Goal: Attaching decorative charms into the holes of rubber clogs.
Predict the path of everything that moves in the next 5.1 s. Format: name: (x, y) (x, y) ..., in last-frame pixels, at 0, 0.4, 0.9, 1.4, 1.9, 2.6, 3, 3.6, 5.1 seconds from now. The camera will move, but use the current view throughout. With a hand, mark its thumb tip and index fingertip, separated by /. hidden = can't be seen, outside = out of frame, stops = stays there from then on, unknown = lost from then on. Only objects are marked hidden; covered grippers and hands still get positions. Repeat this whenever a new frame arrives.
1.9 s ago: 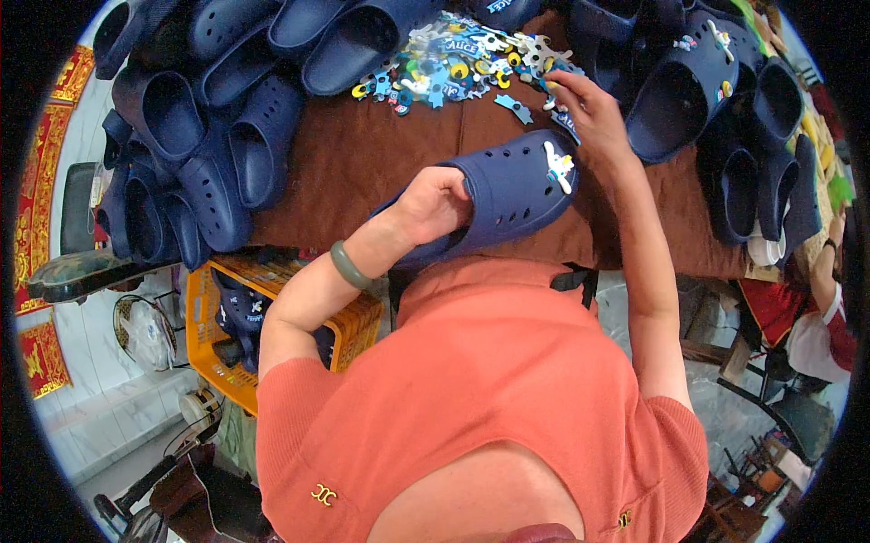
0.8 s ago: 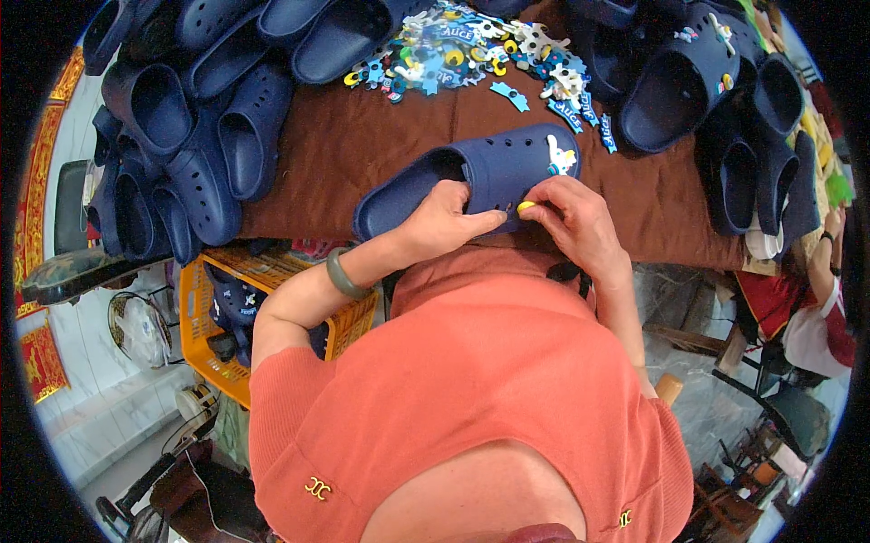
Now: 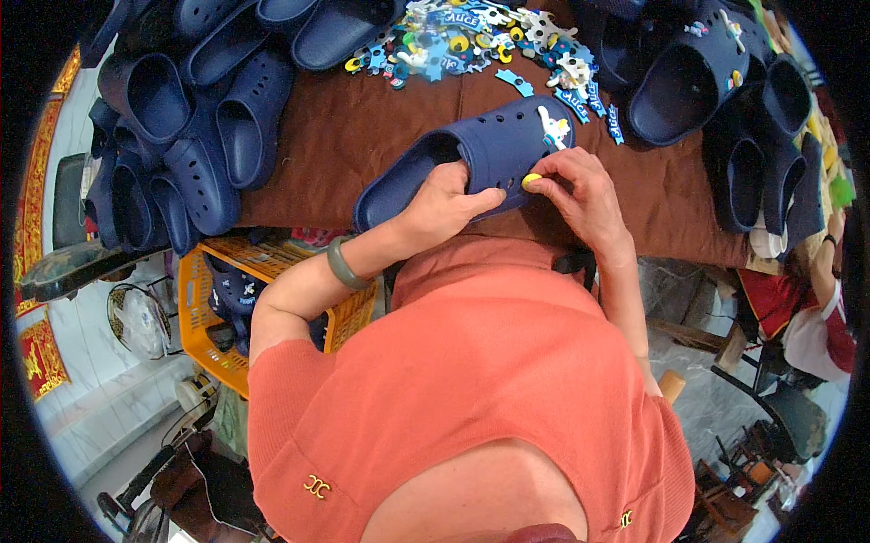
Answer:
left hand: (506, 194)/(514, 168) (501, 194)/(512, 165) (508, 187)/(511, 160) (506, 189)/(504, 168) (511, 190)/(512, 167) (511, 192)/(512, 166) (511, 190)/(514, 164) (513, 191)/(516, 163) (487, 196)/(463, 197)
right hand: (533, 184)/(541, 174) (533, 177)/(551, 164) (528, 180)/(549, 168) (474, 90)/(476, 78) (473, 65)/(450, 58) (513, 67)/(510, 63) (528, 79)/(519, 66) (484, 81)/(476, 75) (510, 215)/(508, 196)

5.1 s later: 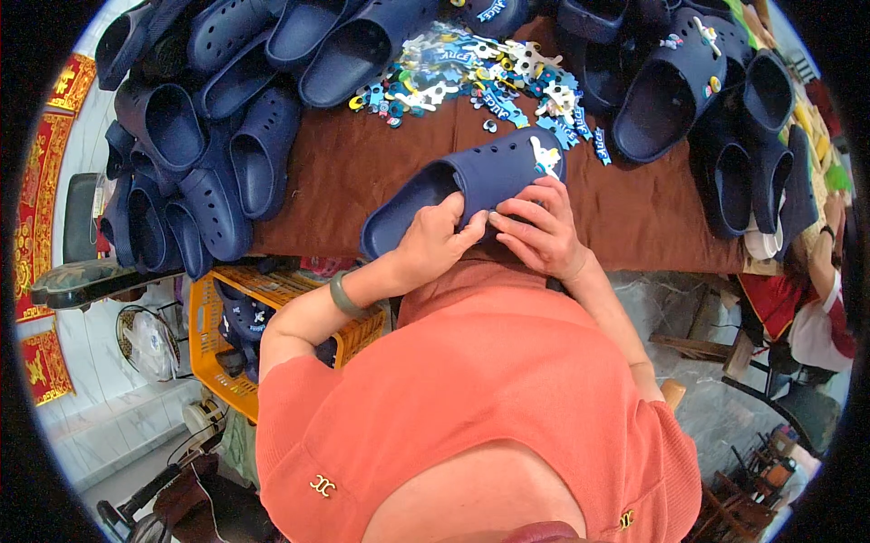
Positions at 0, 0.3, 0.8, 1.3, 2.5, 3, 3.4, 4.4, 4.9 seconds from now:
navy clog with white rabbit charm: (466, 190) (463, 186) (466, 186) (481, 205) (480, 199) stops
small blue, white and pink charm: (491, 214) (488, 210) (493, 212) (503, 228) stops
left hand: (482, 218)/(461, 220) (480, 217)/(465, 209) (481, 226)/(471, 208) (471, 153)/(502, 171) (489, 157)/(507, 161) stops
right hand: (504, 234)/(500, 216) (505, 225)/(493, 211) (508, 204)/(509, 194) (445, 95)/(438, 93) (438, 111)/(430, 101) (451, 104)/(448, 93) (476, 84)/(478, 72) (520, 151)/(509, 136) (522, 164)/(518, 148)

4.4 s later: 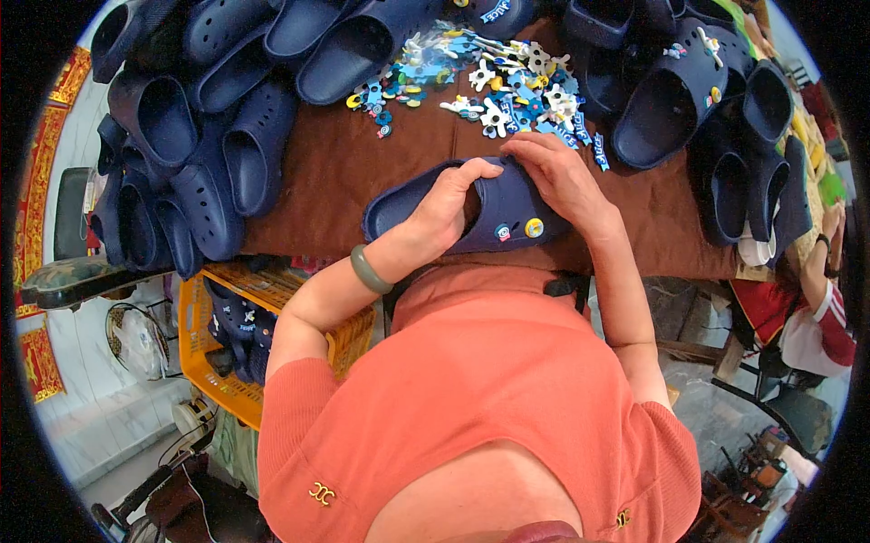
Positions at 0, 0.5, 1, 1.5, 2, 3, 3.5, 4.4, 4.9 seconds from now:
right hand: (519, 160)/(509, 144) (522, 173)/(518, 156) (512, 180)/(509, 163) (517, 165)/(515, 150) (515, 181)/(513, 156) (525, 194)/(519, 167) (521, 174)/(518, 154) (524, 181)/(523, 157) (528, 175)/(523, 155)

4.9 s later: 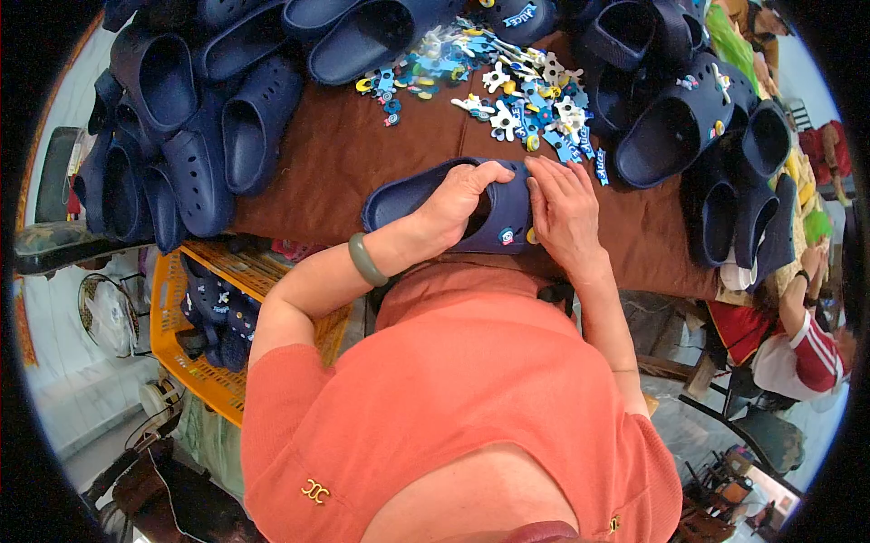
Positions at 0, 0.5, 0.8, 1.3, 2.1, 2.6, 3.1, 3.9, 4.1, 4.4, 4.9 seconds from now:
small pink and white charm: hidden hidden hidden hidden (500, 153) (494, 155) (507, 161) (499, 161) (500, 163) (503, 171) (507, 173)
right hand: (533, 181)/(531, 161) (443, 111)/(430, 100) (435, 102)/(423, 94) (449, 88)/(433, 80) (510, 162)/(507, 147) (502, 167)/(503, 150) (524, 171)/(520, 157) (522, 173)/(509, 160) (524, 175)/(510, 161) (521, 189)/(514, 175) (517, 164)/(510, 158)

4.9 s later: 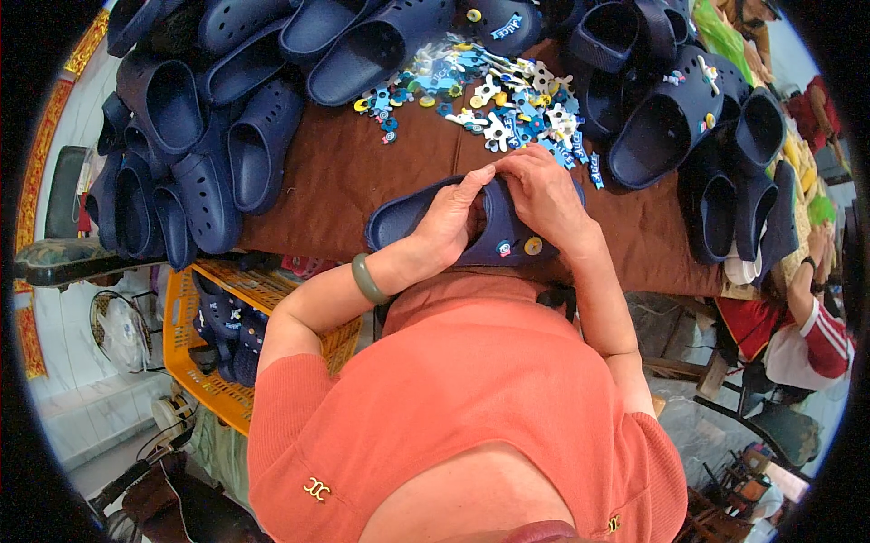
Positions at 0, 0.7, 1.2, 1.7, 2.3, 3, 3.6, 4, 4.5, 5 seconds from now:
navy clog with white rabbit charm: (480, 219) (481, 225) (479, 222) (479, 225) (477, 230) (481, 220) (491, 216) (511, 147) (635, 46) (622, 32)
round yellow charm: (533, 246) hidden hidden (534, 253) hidden hidden hidden (550, 114) hidden hidden
small blue, white and pink charm: (503, 248) (504, 262) (503, 251) (505, 260) (504, 271) (500, 248) (495, 242) (504, 116) hidden hidden
navy clog with several charms: (665, 118) (665, 118) (665, 118) (665, 118) (665, 118) (665, 118) (665, 118) (665, 118) (665, 118) (643, 127)
left hand: (482, 168)/(499, 174) (487, 182)/(499, 196) (488, 182)/(504, 188) (484, 195)/(506, 198) (472, 204)/(503, 198) (471, 177)/(493, 181) (508, 249)/(516, 225) (514, 131)/(517, 113) (711, 79)/(691, 23) (669, 122)/(668, 65)
right hand: (510, 172)/(503, 167) (520, 208)/(514, 190) (516, 212)/(509, 187) (549, 200)/(550, 185) (526, 211)/(516, 197) (511, 202)/(510, 179) (518, 209)/(524, 192) (643, 187)/(644, 177) (707, 128)/(704, 129) (710, 94)/(719, 96)

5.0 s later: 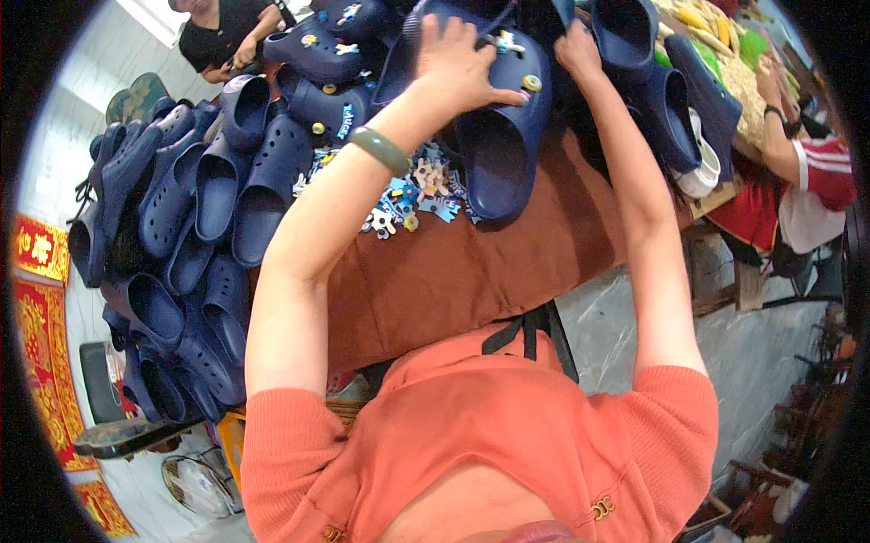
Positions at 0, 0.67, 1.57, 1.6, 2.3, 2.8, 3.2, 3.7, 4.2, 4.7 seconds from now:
navy clog with white rabbit charm: (421, 57) (404, 73) hidden hidden hidden hidden hidden hidden hidden hidden
plain navy clog: (555, 20) (500, 51) (342, 335) (345, 335) (381, 308) (381, 308) (381, 308) (388, 301) (391, 293) (386, 285)
navy clog with several charms: (503, 125) (500, 144) stops
left hand: (518, 103)/(487, 47) (489, 131)/(479, 96) (303, 370)/(309, 297) (309, 369)/(317, 298) (353, 266)/(362, 256) (363, 195)/(357, 199) (373, 226)/(359, 232) (352, 319)/(370, 312) (388, 287)/(411, 272) (376, 269)/(400, 253)
right hand: (565, 33)/(575, 27) (521, 10)/(501, 8) (413, 236)/(396, 223) (411, 224)/(394, 210) (403, 218)/(385, 195) (418, 146)/(417, 136) (419, 153)/(413, 152) (428, 168)/(410, 155) (453, 198)/(439, 180) (441, 159)/(440, 154)

